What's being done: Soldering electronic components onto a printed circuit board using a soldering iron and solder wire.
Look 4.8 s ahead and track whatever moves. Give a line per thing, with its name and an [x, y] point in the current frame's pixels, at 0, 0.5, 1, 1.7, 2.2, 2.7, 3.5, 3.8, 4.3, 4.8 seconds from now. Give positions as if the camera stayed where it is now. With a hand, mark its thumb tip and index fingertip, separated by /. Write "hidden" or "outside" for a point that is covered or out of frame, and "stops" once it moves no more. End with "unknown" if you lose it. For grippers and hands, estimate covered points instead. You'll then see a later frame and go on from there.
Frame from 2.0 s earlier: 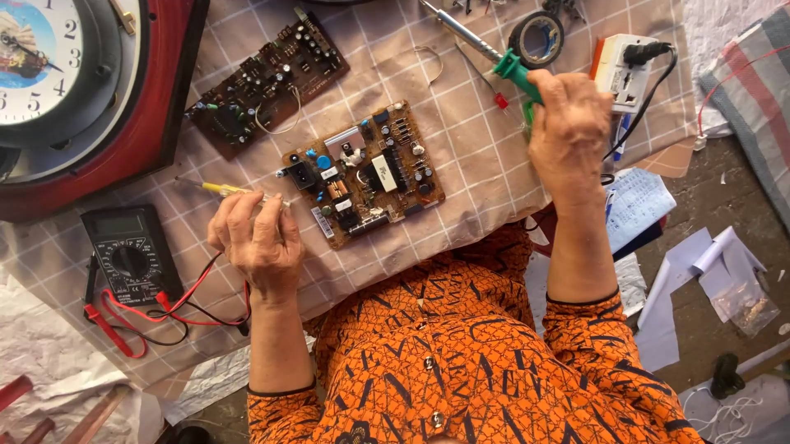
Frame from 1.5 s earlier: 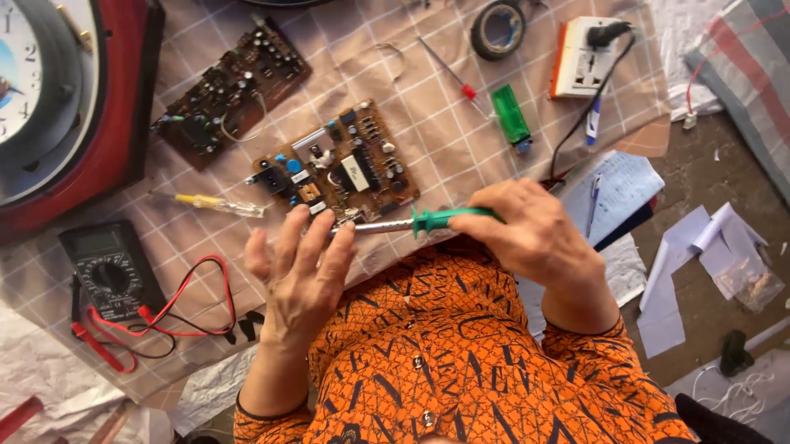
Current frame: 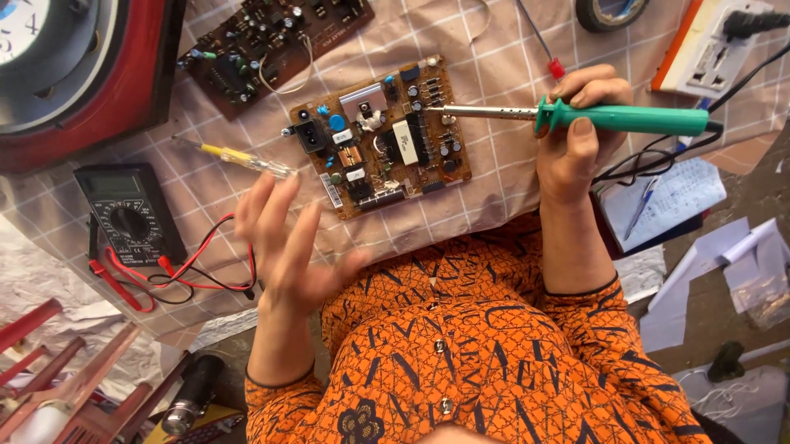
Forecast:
green-handled soldering iron: [562, 116] [572, 119] [576, 121] [603, 118] [564, 123] [607, 144] [613, 147] [618, 167] [577, 147] [577, 128]
left hand: [367, 256]/[322, 205] [398, 266]/[363, 210] [329, 197]/[306, 162] [387, 362]/[344, 335] [359, 219]/[340, 202] [363, 226]/[347, 211] [390, 241]/[404, 241] [400, 257]/[404, 260] [472, 239]/[506, 224] [470, 239]/[484, 225]
right hand: [583, 118]/[579, 106] [592, 121]/[582, 108] [594, 120]/[583, 110] [627, 119]/[617, 110] [572, 122]/[588, 110] [620, 142]/[632, 131] [615, 142]/[619, 133] [616, 168]/[625, 151] [580, 147]/[579, 131] [584, 125]/[581, 115]

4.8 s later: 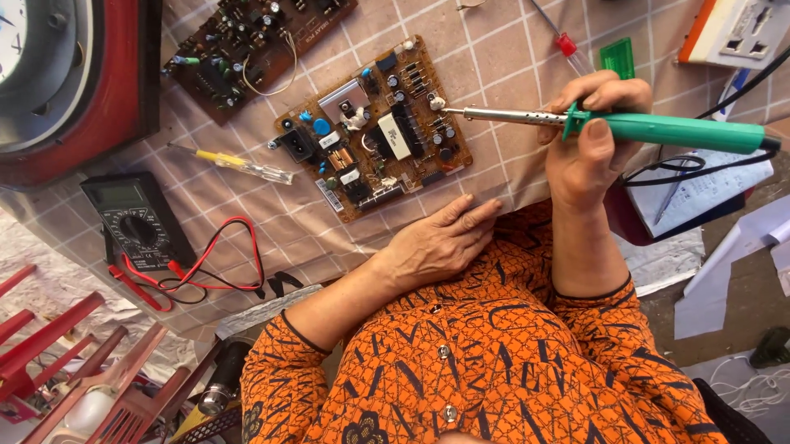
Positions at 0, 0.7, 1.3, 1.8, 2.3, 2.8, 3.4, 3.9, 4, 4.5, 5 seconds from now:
green-handled soldering iron: [590, 123] [604, 126] [605, 129] [617, 135] [623, 140] [602, 144] [592, 147] [546, 161] [545, 163] [544, 170] [565, 161]
left hand: [476, 240]/[492, 225] [481, 240]/[493, 230] [481, 240]/[494, 232] [481, 239]/[493, 232] [483, 240]/[494, 235] [482, 240]/[493, 234] [481, 241]/[493, 234] [478, 243]/[488, 236] stops
right hand: [597, 120]/[596, 106] [612, 122]/[605, 108] [614, 126]/[605, 111] [624, 124]/[621, 114] [632, 134]/[626, 122] [606, 142]/[599, 126] [595, 146]/[586, 132] [536, 170]/[535, 156] [536, 173]/[534, 159] [531, 183]/[529, 184] [557, 171]/[553, 164]

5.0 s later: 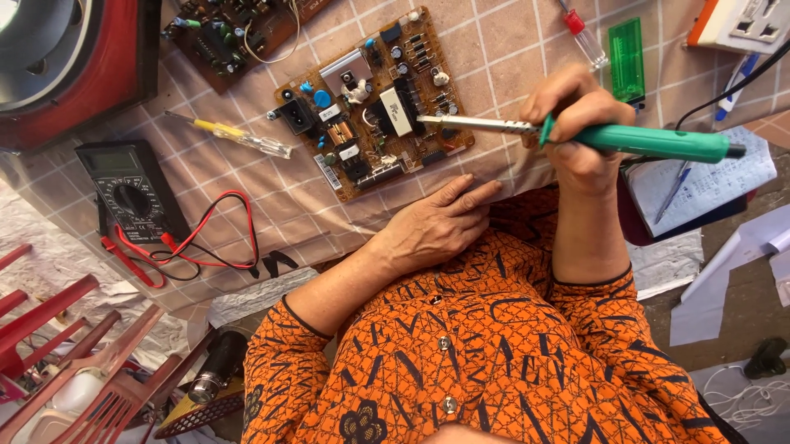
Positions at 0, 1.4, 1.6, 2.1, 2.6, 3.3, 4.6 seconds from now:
green-handled soldering iron: [565, 133] [553, 130] [575, 117] [564, 116] [582, 106] [595, 103] [602, 95]
light brown power supply circuit board: [375, 105] [375, 105] [375, 105] [375, 105] [387, 122] [391, 130] [389, 130]
left hand: [479, 227]/[483, 223] [467, 221]/[486, 229] [428, 254]/[433, 252] [286, 146]/[255, 109] [327, 132]/[295, 90] [328, 137]/[308, 105] [345, 131]/[328, 94]
right hand: [556, 144]/[553, 138] [541, 145]/[543, 136] [572, 127]/[574, 119] [562, 127]/[565, 114] [587, 114]/[586, 103] [610, 108]/[603, 97] [619, 90]/[617, 75]

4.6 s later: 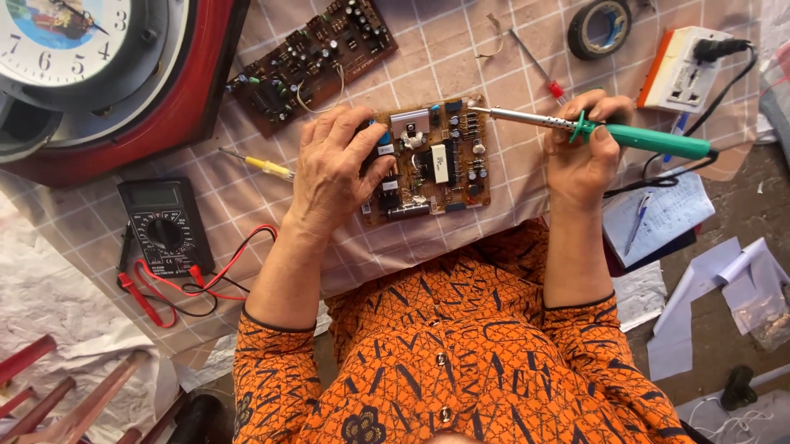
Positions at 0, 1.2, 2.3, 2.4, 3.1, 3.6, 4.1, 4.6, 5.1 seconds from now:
green-handled soldering iron: [591, 130] [624, 129] [615, 127] [616, 126] [618, 126] [618, 128] stops
left hand: [396, 156]/[383, 127] [471, 107]/[462, 90] [470, 99]/[464, 101] [473, 98]/[466, 102] [468, 98]/[458, 99] [464, 98]/[468, 78] [469, 101]/[468, 92] [478, 88]/[475, 93] [455, 67]/[468, 79]
right hand: [605, 124]/[599, 116] [630, 121]/[624, 115] [620, 122]/[612, 116] [622, 122]/[612, 116] [625, 121]/[616, 115] [625, 124]/[618, 117] [619, 126]/[614, 119] stops

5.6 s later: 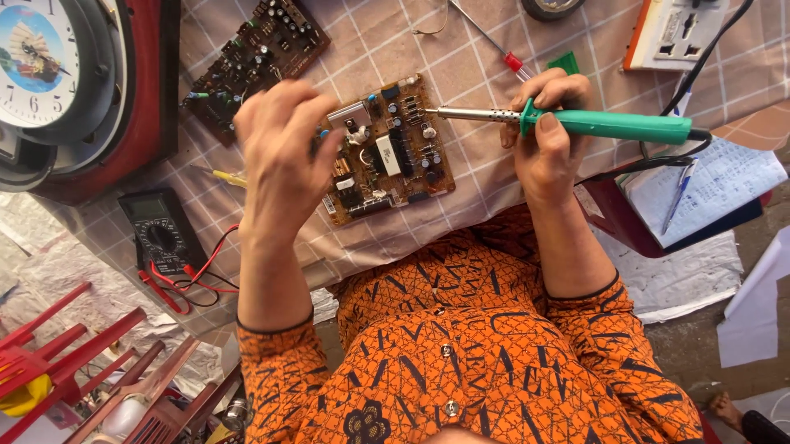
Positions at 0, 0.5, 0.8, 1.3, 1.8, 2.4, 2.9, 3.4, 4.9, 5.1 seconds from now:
green-handled soldering iron: [543, 120] [534, 144] [528, 132] [555, 136] [525, 144] [526, 144] [551, 137] [520, 139] [528, 139] [517, 155]
left hand: [345, 127]/[333, 101] [327, 193]/[271, 143] [329, 187]/[289, 141] stops
right hand: [543, 113]/[544, 105] [537, 153]/[547, 136] [527, 131]/[536, 116] [567, 132]/[564, 121] [526, 145]/[536, 129] [526, 145]/[536, 130] [557, 134]/[558, 122] [520, 143]/[532, 124] [528, 141]/[537, 125] [518, 159]/[529, 139]

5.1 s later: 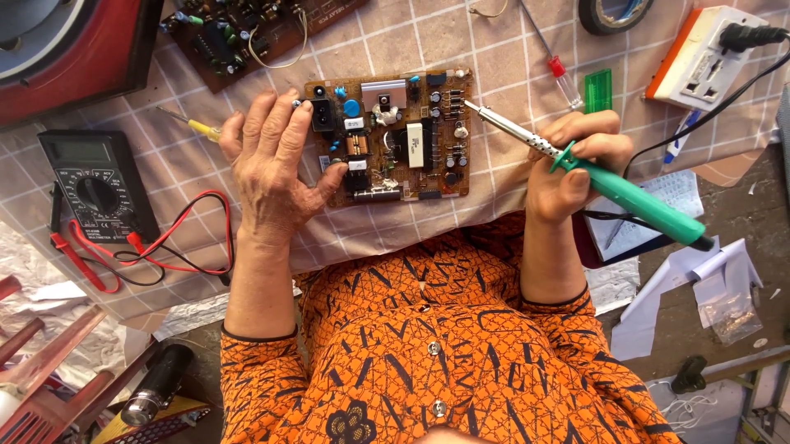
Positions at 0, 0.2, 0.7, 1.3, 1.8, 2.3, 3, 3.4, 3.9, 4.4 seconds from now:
green-handled soldering iron: [574, 164] [609, 153] [579, 162] [564, 177] [599, 155] [589, 158] [553, 161] [566, 160] [592, 159] [559, 152]
right hand: [583, 169]/[582, 150] [627, 153]/[616, 144] [588, 164]/[585, 151] [567, 190]/[569, 165] [613, 155]/[600, 143] [601, 160]/[592, 147] [560, 165]/[556, 150] [575, 160]/[571, 151] [607, 161]/[595, 149] [569, 152]/[559, 141]

